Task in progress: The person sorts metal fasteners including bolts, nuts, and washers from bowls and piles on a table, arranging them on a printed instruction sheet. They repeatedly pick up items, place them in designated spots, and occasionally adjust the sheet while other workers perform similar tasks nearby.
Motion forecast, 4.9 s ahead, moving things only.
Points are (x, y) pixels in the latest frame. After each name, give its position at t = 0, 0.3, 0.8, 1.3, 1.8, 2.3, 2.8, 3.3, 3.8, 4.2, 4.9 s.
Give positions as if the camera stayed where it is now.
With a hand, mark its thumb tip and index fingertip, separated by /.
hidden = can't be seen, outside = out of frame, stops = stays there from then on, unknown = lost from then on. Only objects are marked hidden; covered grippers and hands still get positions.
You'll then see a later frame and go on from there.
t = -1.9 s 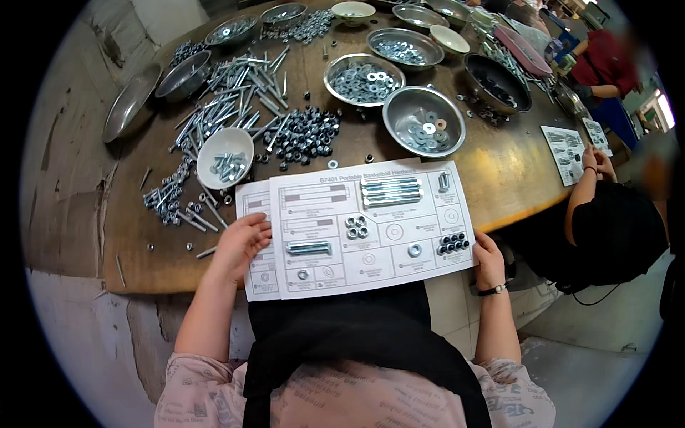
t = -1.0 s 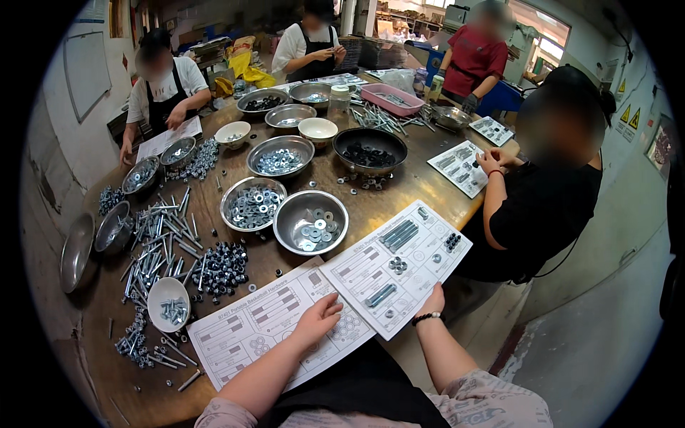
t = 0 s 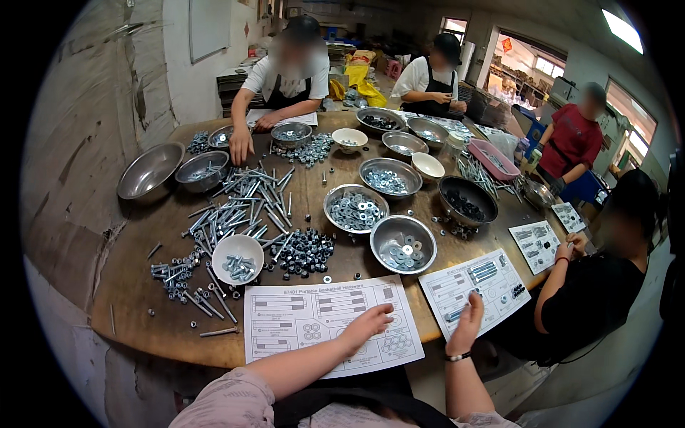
bunch of medium silver bolts: hidden hidden hidden hidden hidden (159, 281) (164, 265) (269, 309) (303, 299) (327, 296) (273, 343)
left hand: (382, 314)/(388, 307) (340, 306)/(374, 304) (289, 311)/(318, 290) (175, 293)/(163, 277) (162, 275)/(166, 261) (155, 283)/(155, 277) (174, 265)/(177, 270) (276, 312)/(285, 309) (201, 301)/(200, 290) (185, 293)/(176, 282) (258, 347)/(259, 337)
right hand: (464, 310)/(471, 296) (315, 385)/(305, 366) (317, 323)/(310, 316) (329, 304)/(323, 301) (331, 307)/(325, 303) (329, 307)/(324, 304) (324, 305)/(320, 301) (281, 302)/(274, 295) (301, 298)/(293, 299) (322, 305)/(322, 300) (301, 353)/(300, 342)

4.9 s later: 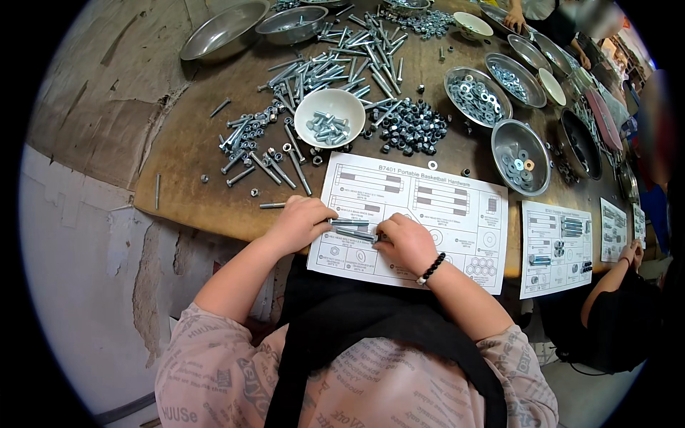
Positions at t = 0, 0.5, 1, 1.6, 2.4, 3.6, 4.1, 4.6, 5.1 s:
single silver hex nut: (255, 193) (255, 193) (255, 193) (256, 189) (334, 249) stops
four silver hex nuts: hidden hidden hidden hidden hidden hidden hidden (293, 127) (280, 121)
left hand: (329, 230)/(334, 217) (329, 232)/(333, 214) (307, 223)/(309, 205) (262, 193)/(258, 184) (333, 255)/(337, 240) (371, 139)/(374, 118) (274, 118)/(278, 107) (295, 134)/(298, 123) (285, 130)/(277, 117)
right hand: (377, 246)/(381, 233) (376, 242)/(374, 225) (407, 229)/(408, 216) (424, 221)/(423, 213) (423, 220)/(422, 213) (446, 217)/(443, 217) (451, 216)/(448, 215) stops

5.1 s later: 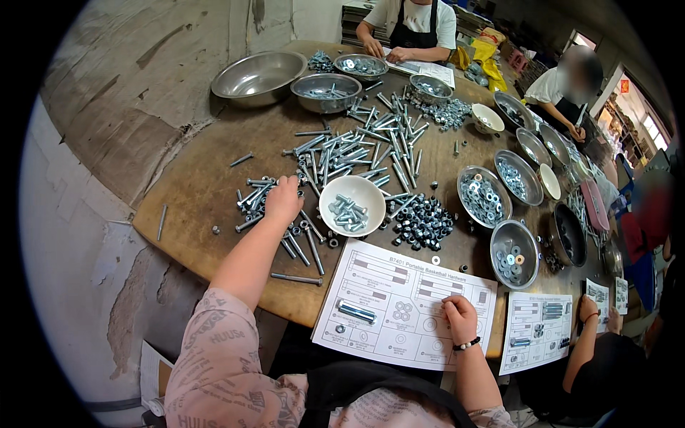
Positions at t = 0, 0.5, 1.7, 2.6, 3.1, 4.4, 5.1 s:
four silver hex nuts: (298, 190) (302, 188) (309, 199) (416, 302) (399, 304) (404, 308) (403, 309)
left hand: (301, 201)/(296, 186) (307, 199)/(306, 184) (307, 206)/(312, 197) (401, 308)/(411, 298) (387, 299)/(399, 287) (390, 314)/(403, 297) (391, 318)/(400, 295)
right hand: (445, 305)/(443, 303) (446, 305)/(443, 304) (445, 305)/(443, 303) (411, 309)/(417, 298) (403, 313)/(407, 305) (405, 321)/(411, 300) (401, 323)/(409, 300)

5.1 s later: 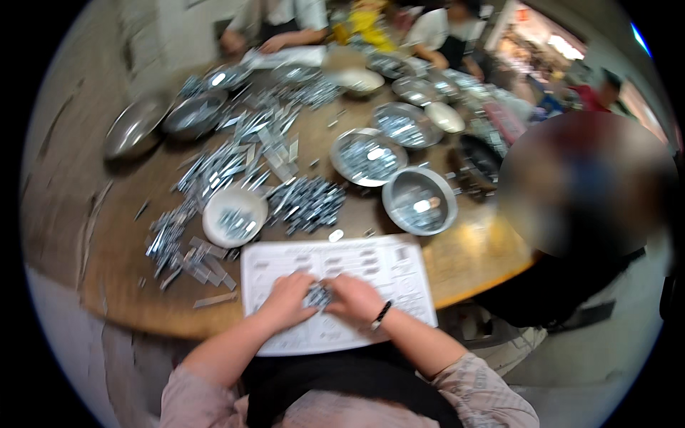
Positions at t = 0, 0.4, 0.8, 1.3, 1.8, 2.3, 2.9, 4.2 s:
bunch of long silver bolts: hidden hidden hidden hidden hidden hidden (223, 171) (357, 230)
left hand: (315, 307)/(313, 282) (262, 272)/(256, 258) (240, 293)/(237, 280) (252, 311)/(247, 295) (212, 244)/(206, 224) (230, 182)/(221, 174) (225, 178)/(222, 173) (337, 241)/(337, 238)
right hand: (328, 308)/(325, 283) (385, 263)/(381, 252) (428, 213)/(431, 199) (382, 225)/(382, 215) (354, 245)/(351, 244) (355, 248)/(351, 247) (351, 247)/(348, 246) (380, 226)/(374, 220)

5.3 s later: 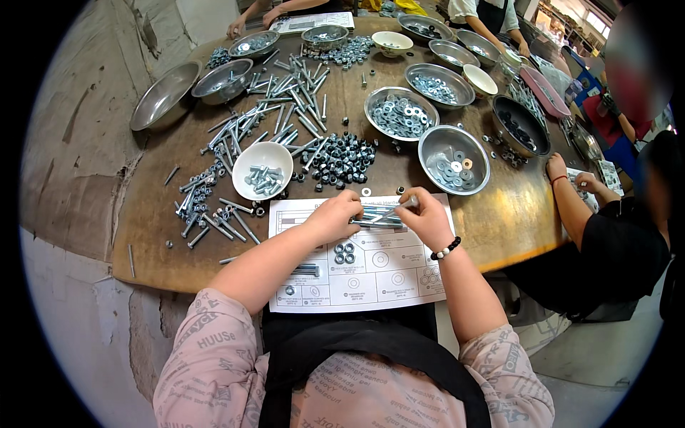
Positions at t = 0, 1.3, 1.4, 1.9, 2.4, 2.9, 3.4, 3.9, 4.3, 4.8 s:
pair of short silver bolts: hidden hidden hidden hidden hidden (277, 174) (280, 174) (358, 192) (424, 209) (431, 215)
left hand: (354, 230)/(361, 209) (376, 236)/(374, 210) (377, 236)/(375, 210) (377, 239)/(372, 206) (275, 185)/(275, 171) (274, 184)/(278, 172) (277, 182)/(284, 169) (353, 195)/(354, 184) (408, 211)/(410, 200) (427, 226)/(427, 217)
right hand: (396, 211)/(401, 203) (429, 174)/(419, 170) (427, 169)/(418, 165) (385, 171)/(385, 165) (388, 181)/(386, 175) (386, 193)/(385, 186) (379, 204)/(378, 198) (354, 203)/(355, 189) (434, 211)/(436, 203) (435, 208)/(435, 204)

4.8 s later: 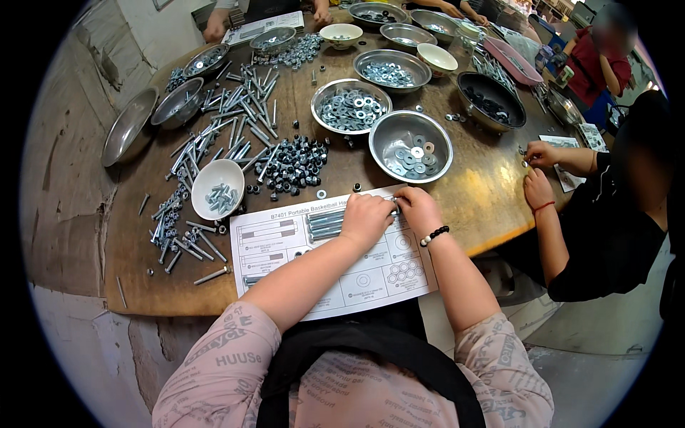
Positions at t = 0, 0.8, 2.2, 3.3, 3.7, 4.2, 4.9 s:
bunch of black lock nuts: hidden hidden (324, 184) (406, 273) stops
pair of black lock nuts: hidden hidden hidden hidden hidden (322, 173) (335, 175)
left hand: (392, 220)/(390, 211) (316, 194)/(318, 184) (312, 193)/(314, 183) (388, 276)/(403, 268) (340, 230)/(344, 215) (286, 195)/(283, 187) (288, 193)/(287, 184)
right hand: (399, 199)/(399, 195) (367, 191)/(366, 186) (332, 186)/(329, 178) (419, 279)/(415, 267) (400, 241)/(399, 233) (322, 173)/(322, 172) (332, 183)/(335, 174)

